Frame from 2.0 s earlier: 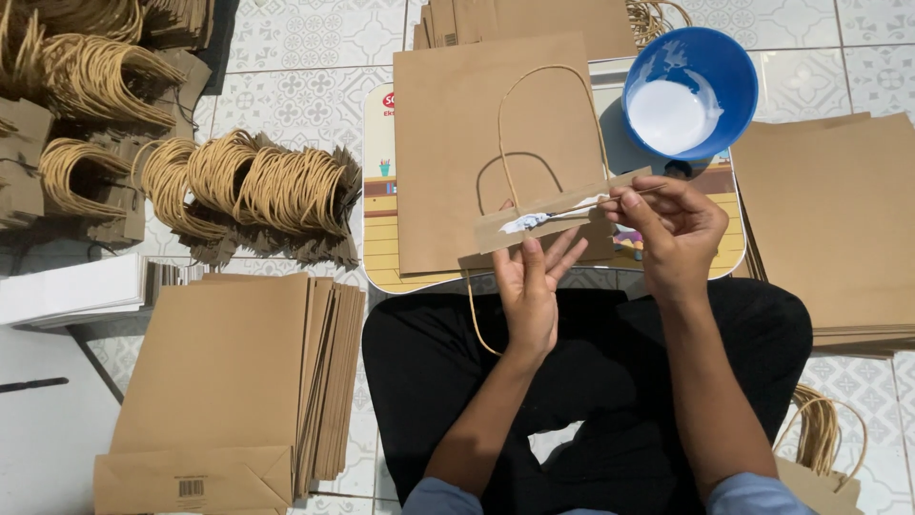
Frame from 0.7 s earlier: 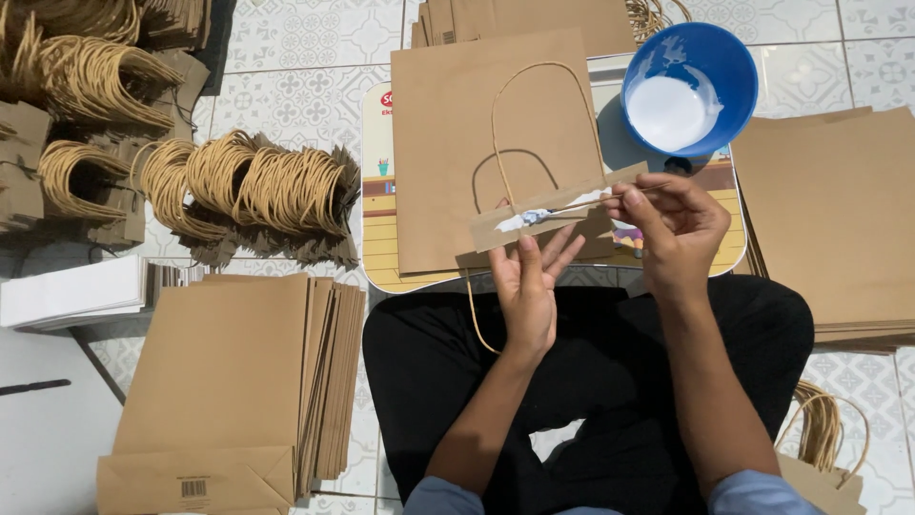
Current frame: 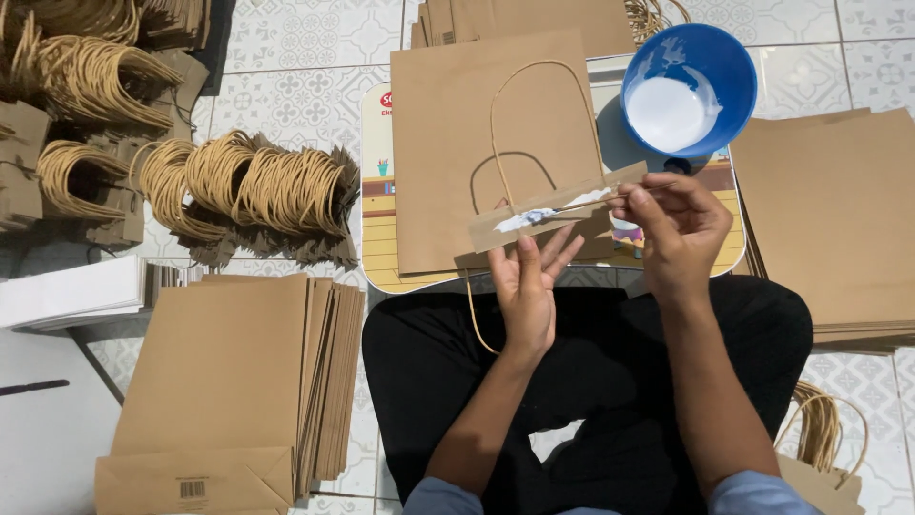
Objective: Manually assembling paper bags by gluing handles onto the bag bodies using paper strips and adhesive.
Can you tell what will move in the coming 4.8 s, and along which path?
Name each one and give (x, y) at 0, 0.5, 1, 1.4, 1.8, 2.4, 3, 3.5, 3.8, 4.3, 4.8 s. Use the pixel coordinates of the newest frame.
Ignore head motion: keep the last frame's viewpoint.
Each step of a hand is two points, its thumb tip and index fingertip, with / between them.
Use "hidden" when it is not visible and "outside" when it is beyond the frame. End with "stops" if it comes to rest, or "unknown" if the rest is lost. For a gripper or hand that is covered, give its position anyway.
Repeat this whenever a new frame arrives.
thin glue applicator stick: (595, 202) (588, 204) (599, 200) (614, 196) (633, 190) (635, 190) (629, 193) (631, 191) (627, 192) (645, 187) (651, 188)
right hand: (635, 193)/(647, 176) (628, 195)/(640, 182) (636, 190)/(647, 177) (648, 185)/(659, 172) (670, 184)/(682, 167) (676, 184)/(687, 169) (668, 185)/(681, 171) (670, 182)/(683, 169) (667, 181)/(683, 169) (686, 178)/(702, 161) (694, 180)/(713, 160)

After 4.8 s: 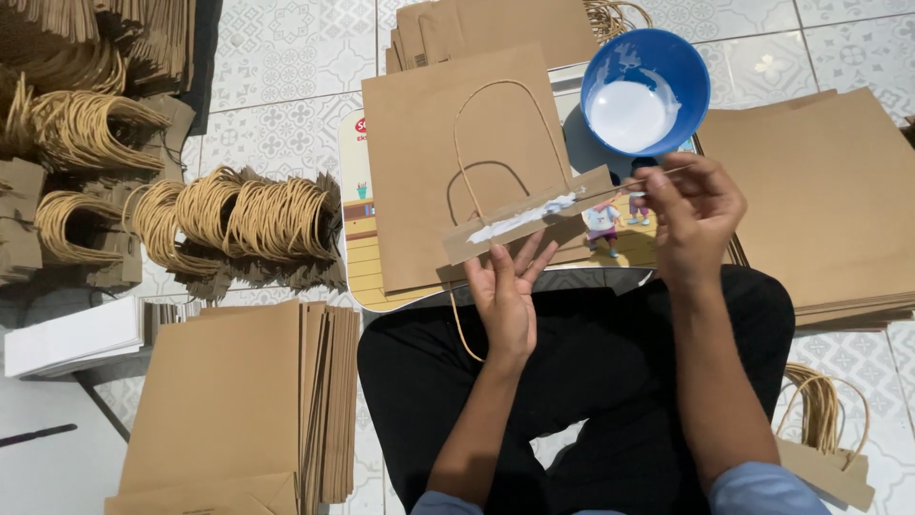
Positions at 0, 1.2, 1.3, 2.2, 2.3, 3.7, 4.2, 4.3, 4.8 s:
thin glue applicator stick: (615, 190) (662, 171) (668, 170) (656, 176) (651, 177) (594, 201) (605, 195) (600, 199) (636, 187)
right hand: (653, 180)/(670, 159) (691, 166)/(706, 146) (697, 164)/(715, 145) (675, 171)/(693, 149) (674, 172)/(691, 150) (621, 187)/(633, 166) (637, 180)/(652, 159) (636, 183)/(650, 162) (671, 171)/(686, 152)

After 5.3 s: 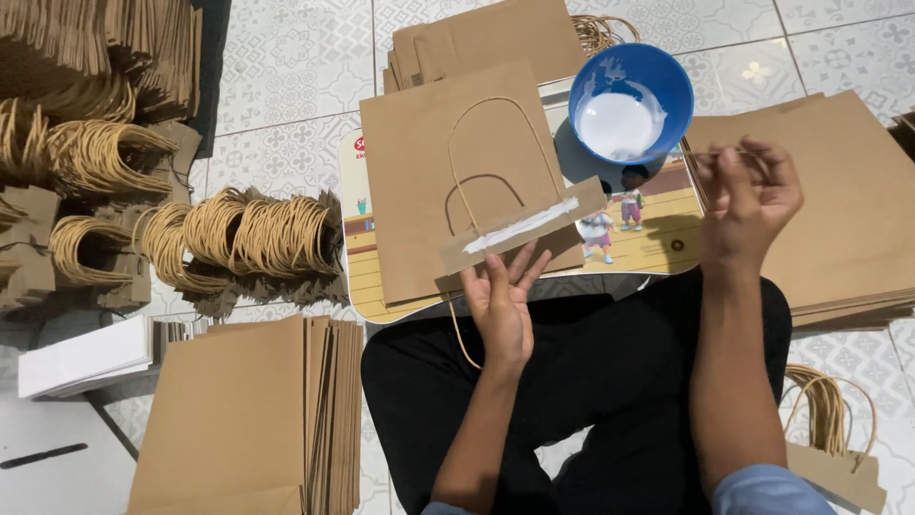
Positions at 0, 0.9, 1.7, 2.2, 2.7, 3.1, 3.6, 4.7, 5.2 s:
brown paper bag: (463, 180) (463, 180) (463, 175) (452, 162) (457, 162) (461, 164) (464, 164) (442, 159) (439, 160)
twisted paper handle with backing strip: (519, 217) (530, 293) (624, 149) (676, 134) (703, 166) (520, 346) (499, 300) (496, 290) (484, 298)
thin glue applicator stick: (692, 159) (651, 150) stops
left hand: (489, 260)/(479, 230) (490, 270)/(491, 241) (472, 291)/(451, 253) (430, 255)/(442, 242) (444, 233)/(442, 227) (448, 228)/(447, 217) (444, 234)/(450, 227) (452, 244)/(457, 242) (448, 248)/(452, 245)
right hand: (729, 154)/(747, 141) (636, 191)/(613, 209) (798, 211)/(782, 218) (839, 210)/(820, 215) (836, 324)/(824, 340) (685, 430)/(670, 435) (589, 369)/(570, 371) (519, 333)/(515, 336) (507, 343)/(504, 331)

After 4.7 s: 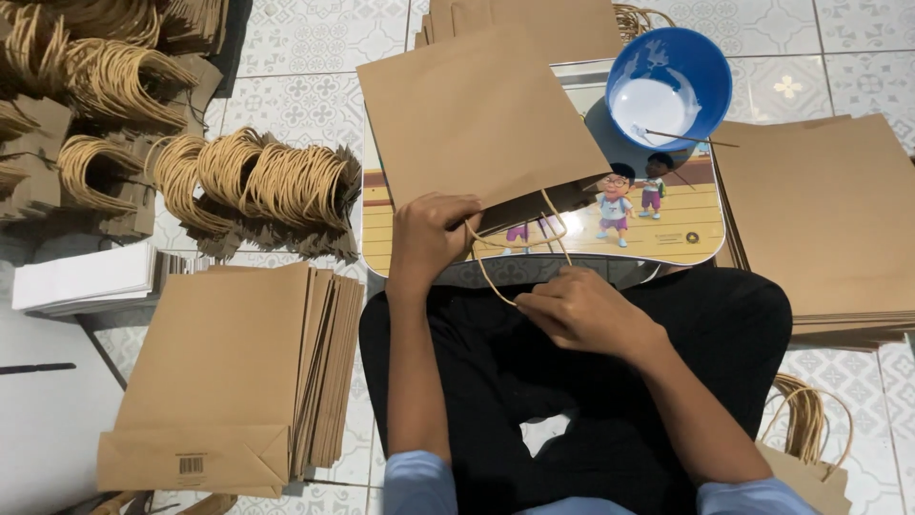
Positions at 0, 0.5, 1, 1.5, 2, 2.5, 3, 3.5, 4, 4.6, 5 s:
left hand: (478, 211)/(483, 210) (474, 215)/(478, 212) (476, 218)/(481, 216) (476, 220)/(481, 219) (462, 242)/(464, 221) (441, 228)/(449, 223) (440, 221)/(447, 216) (440, 218)/(439, 203) (436, 221)/(441, 217) (440, 232)/(443, 232) (434, 214)/(438, 209)
right hand: (532, 308)/(528, 311) (520, 315)/(517, 303) (548, 264)/(548, 255) (548, 263)/(547, 251) (569, 244)/(568, 234) (563, 187)/(554, 177) (568, 182)/(556, 177) (561, 179)/(555, 172) (565, 185)/(554, 183) (558, 198)/(550, 196) (554, 187)/(550, 182)

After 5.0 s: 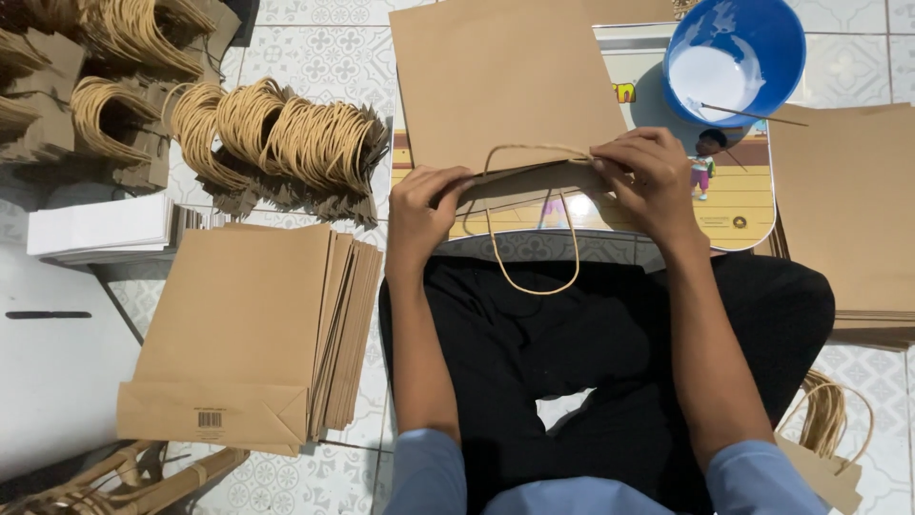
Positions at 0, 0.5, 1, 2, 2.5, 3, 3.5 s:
left hand: (469, 181)/(474, 176) (468, 179)/(471, 173) (461, 190)/(469, 190) (467, 215)/(471, 208) (479, 228)/(474, 211) (471, 225)/(467, 175) (469, 207)/(469, 173)
right hand: (596, 159)/(593, 154) (598, 154)/(595, 153) (596, 164)/(591, 159) (591, 187)/(586, 182) (518, 211)/(501, 187) (466, 244)/(476, 189) (511, 248)/(543, 176)

